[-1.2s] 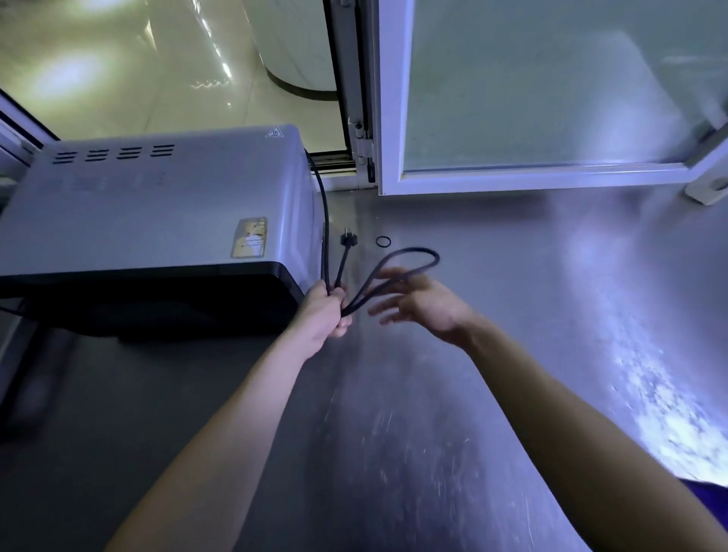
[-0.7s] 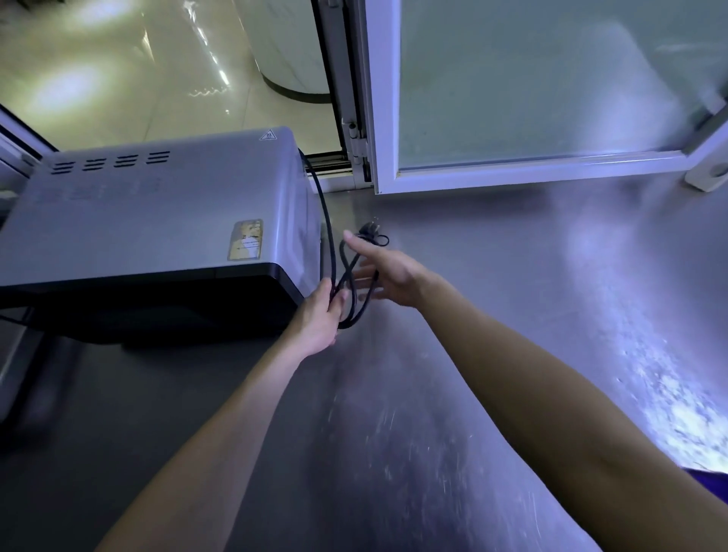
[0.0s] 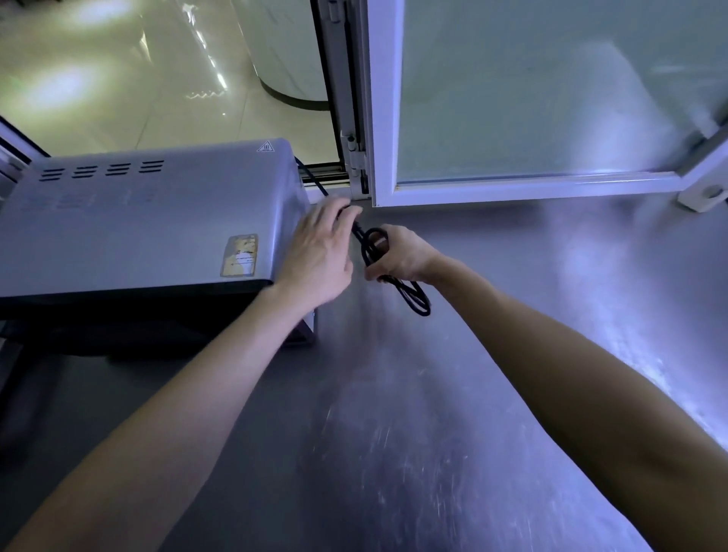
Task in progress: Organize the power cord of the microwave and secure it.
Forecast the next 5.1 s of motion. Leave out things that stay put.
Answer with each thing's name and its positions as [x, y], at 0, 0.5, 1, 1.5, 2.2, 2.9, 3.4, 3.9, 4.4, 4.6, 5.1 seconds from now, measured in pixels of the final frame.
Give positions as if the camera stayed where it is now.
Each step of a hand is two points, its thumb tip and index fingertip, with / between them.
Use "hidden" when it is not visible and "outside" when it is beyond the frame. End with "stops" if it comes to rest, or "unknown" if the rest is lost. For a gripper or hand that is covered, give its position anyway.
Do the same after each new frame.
black power cord: [387, 262] [383, 253] [366, 241] [366, 251] [378, 248] [370, 185] [368, 190] [370, 190] [376, 217] [378, 241] [386, 245]
small black elastic band: [379, 254] [379, 254] [379, 254] [379, 254] [376, 254] [374, 255] [376, 222] [374, 230] [420, 254] [427, 263] [415, 267]
left hand: [342, 254]/[354, 211] [365, 225]/[347, 232] [374, 210]/[342, 215] [376, 206]/[349, 221] [362, 236]/[354, 225] [366, 192]/[345, 197] [373, 215]/[361, 219] [373, 209]/[361, 214] [391, 241]/[351, 221] [393, 253]/[355, 226] [386, 263]/[364, 228]
right hand: [370, 279]/[377, 256] [392, 281]/[389, 274] [364, 272]/[387, 276] [374, 269]/[390, 289] [391, 280]/[393, 269] [385, 257]/[383, 262] [388, 226]/[378, 228] [379, 236]/[374, 237] [417, 253]/[413, 243] [417, 267]/[420, 246] [407, 264]/[401, 254]

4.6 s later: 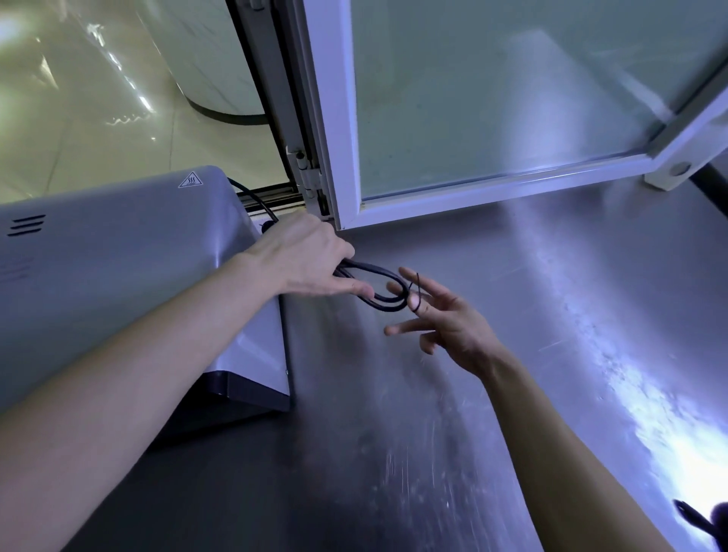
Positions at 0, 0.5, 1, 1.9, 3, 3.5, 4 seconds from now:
black power cord: [353, 275] [363, 278] [365, 284] [338, 289] [329, 295] [292, 311] [292, 306]
small black elastic band: [415, 293] [403, 301] [370, 296] [344, 293] [334, 275] hidden hidden
left hand: [375, 290]/[322, 261] [367, 302]/[333, 260] [367, 291]/[340, 267] [308, 284]/[325, 241] [240, 278]/[239, 274] [217, 294]/[233, 297] [216, 291]/[233, 295]
right hand: [405, 300]/[402, 272] [394, 300]/[383, 286] [355, 303]/[370, 298] [370, 301]/[375, 320] [362, 338]/[354, 327] [316, 344]/[313, 329] [308, 343]/[307, 326]

